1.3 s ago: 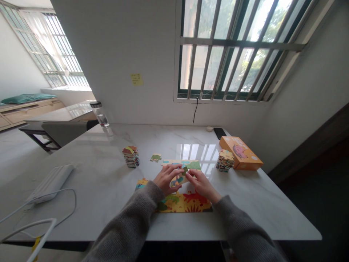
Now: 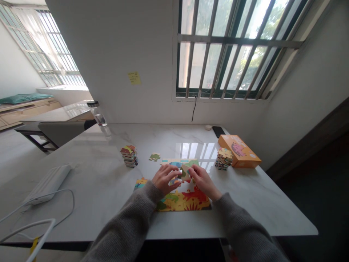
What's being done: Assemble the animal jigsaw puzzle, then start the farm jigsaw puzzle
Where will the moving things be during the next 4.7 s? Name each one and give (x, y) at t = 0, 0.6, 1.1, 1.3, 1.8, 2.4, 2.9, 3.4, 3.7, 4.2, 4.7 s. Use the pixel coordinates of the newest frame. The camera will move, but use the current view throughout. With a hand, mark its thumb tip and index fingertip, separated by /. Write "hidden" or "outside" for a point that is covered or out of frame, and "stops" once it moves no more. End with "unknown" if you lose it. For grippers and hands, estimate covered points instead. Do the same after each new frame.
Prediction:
corner puzzle piece with green tree: (154, 157) (154, 157) (154, 157) (155, 158) (157, 159) (155, 168) (159, 176) (155, 175) stops
green and orange edge puzzle piece: (184, 173) (179, 176) (178, 177) (176, 177) (176, 177) (176, 177) (174, 179) (164, 181) (166, 176) stops
left hand: (180, 180)/(182, 174) (177, 178)/(179, 167) (174, 180)/(179, 168) (160, 164)/(164, 156) (154, 162)/(159, 158) (153, 171)/(155, 166) (158, 179)/(160, 176) (156, 180)/(159, 175) stops
right hand: (189, 168)/(192, 176) (185, 180)/(182, 166) (185, 180)/(182, 166) (185, 177)/(184, 164) (186, 178)/(184, 164) (185, 178)/(183, 165) (178, 184)/(174, 172) (172, 188)/(164, 175) (176, 180)/(169, 169) (173, 179)/(169, 174) (173, 180)/(168, 177)

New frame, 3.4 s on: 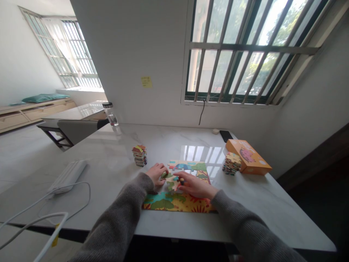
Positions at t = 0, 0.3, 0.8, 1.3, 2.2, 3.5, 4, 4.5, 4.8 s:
corner puzzle piece with green tree: (164, 175) (164, 175) (165, 176) (165, 177) (170, 178) (160, 164) stops
green and orange edge puzzle piece: (173, 181) (174, 177) (173, 176) (173, 178) (178, 179) (192, 182) stops
left hand: (163, 180)/(167, 175) (164, 180)/(167, 175) (163, 180)/(167, 176) (164, 181)/(168, 177) (172, 183)/(173, 177) (158, 169)/(164, 166) (159, 168)/(165, 167) (167, 173)/(169, 166) (168, 173)/(169, 166)
right hand: (180, 188)/(173, 175) (184, 182)/(178, 169) (181, 180)/(177, 175) (181, 181)/(176, 178) (182, 182)/(176, 173) (191, 174)/(187, 168) (194, 173)/(190, 168) stops

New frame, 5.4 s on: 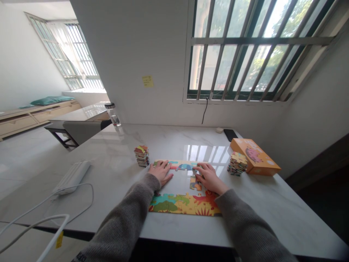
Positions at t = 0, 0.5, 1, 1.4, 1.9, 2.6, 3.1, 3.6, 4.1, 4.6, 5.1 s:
green and orange edge puzzle piece: (195, 183) (195, 183) (195, 183) (193, 182) (185, 182) (173, 183) (157, 180) (150, 176) stops
left hand: (172, 174)/(172, 166) (156, 170)/(159, 166) (151, 183)/(154, 180) (151, 183)/(154, 180) (169, 183)/(171, 176) (167, 177)/(169, 168) (146, 174)/(149, 171) (149, 178)/(152, 175) (150, 179)/(152, 178) (152, 183)/(157, 176) (155, 184)/(158, 176)
right hand: (197, 174)/(193, 168) (198, 174)/(195, 167) (198, 186)/(198, 177) (196, 189)/(197, 179) (190, 177)/(191, 177) (179, 192)/(175, 181) (162, 183)/(160, 176) (156, 179)/(154, 173) (156, 179)/(154, 174) (159, 179)/(155, 174) (159, 180)/(156, 176)

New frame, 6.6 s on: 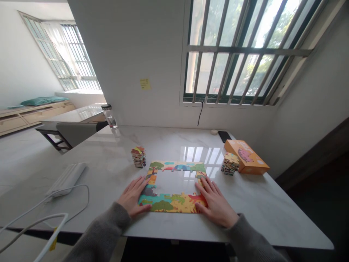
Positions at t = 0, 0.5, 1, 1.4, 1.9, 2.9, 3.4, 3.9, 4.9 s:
animal jigsaw puzzle border: (176, 187) (179, 186) (183, 184) stops
handful of yellow and green puzzle pieces: hidden hidden hidden (231, 158) (230, 159) (208, 160) (183, 172) (184, 170) (179, 174)
left hand: (149, 204)/(149, 180) (151, 206)/(153, 187) (157, 204)/(159, 185) (157, 198)/(158, 185) (156, 198)/(159, 186) (183, 174)/(184, 171) (184, 175)/(183, 167) (178, 174)/(179, 164) (181, 172)/(177, 165)
right hand: (197, 203)/(195, 183) (207, 210)/(201, 192) (211, 207)/(205, 190) (213, 200)/(210, 184) (225, 163)/(223, 154) (203, 161)/(200, 151) (182, 180)/(181, 160) (190, 174)/(187, 171) (223, 164)/(223, 156)

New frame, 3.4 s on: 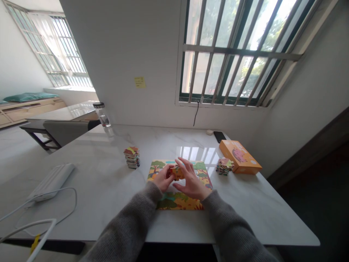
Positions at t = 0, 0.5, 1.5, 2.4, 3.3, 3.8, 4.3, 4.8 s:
handful of teal puzzle pieces: hidden hidden (222, 163) (185, 170) (212, 164) (224, 164) stops
left hand: (178, 176)/(178, 168) (173, 175)/(173, 164) (175, 173)/(172, 165) (180, 175)/(176, 166) (178, 173)/(173, 164) (177, 173)/(173, 164) (179, 175)/(175, 165) (172, 165)/(175, 168)
right hand: (176, 181)/(175, 160) (185, 175)/(182, 172) (218, 165)/(218, 156) (184, 164)/(182, 162) (209, 166)/(204, 160) (227, 168)/(224, 159) (190, 171)/(186, 162) (182, 173)/(182, 170)

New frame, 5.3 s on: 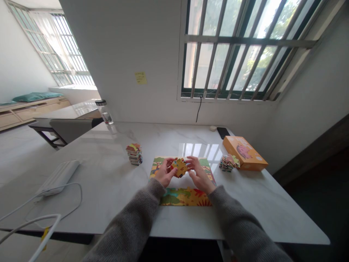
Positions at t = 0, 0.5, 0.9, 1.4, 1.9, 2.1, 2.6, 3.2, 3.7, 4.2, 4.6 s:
animal jigsaw puzzle border: (182, 181) (182, 181) (182, 181) (182, 181) (182, 181) (182, 181) (182, 181) (180, 168) stops
handful of yellow and green puzzle pieces: (179, 167) (182, 171) (182, 170) (184, 172) (187, 189) (201, 191) (215, 196) (207, 177) (181, 208) (184, 210) (184, 210)
yellow spotted puzzle piece: (179, 166) (182, 170) (182, 167) (179, 164) (177, 163) (172, 180) (156, 198) (160, 180) (173, 175) (179, 168) (179, 171)
left hand: (180, 169)/(175, 161) (182, 178)/(182, 163) (182, 175)/(178, 164) (179, 171)/(173, 161) (177, 169)/(171, 162) (170, 186)/(167, 176) (151, 205)/(153, 194) (157, 184)/(156, 177) (171, 182)/(168, 170) (178, 174)/(176, 163) (174, 170)/(175, 161)
right hand: (188, 172)/(185, 159) (187, 167)/(182, 164) (183, 173)/(181, 161) (186, 170)/(184, 160) (189, 183)/(182, 171) (204, 187)/(199, 176) (219, 188)/(216, 178) (210, 172)/(207, 167) (186, 201)/(179, 198) (188, 165)/(186, 162) (181, 167)/(181, 164)

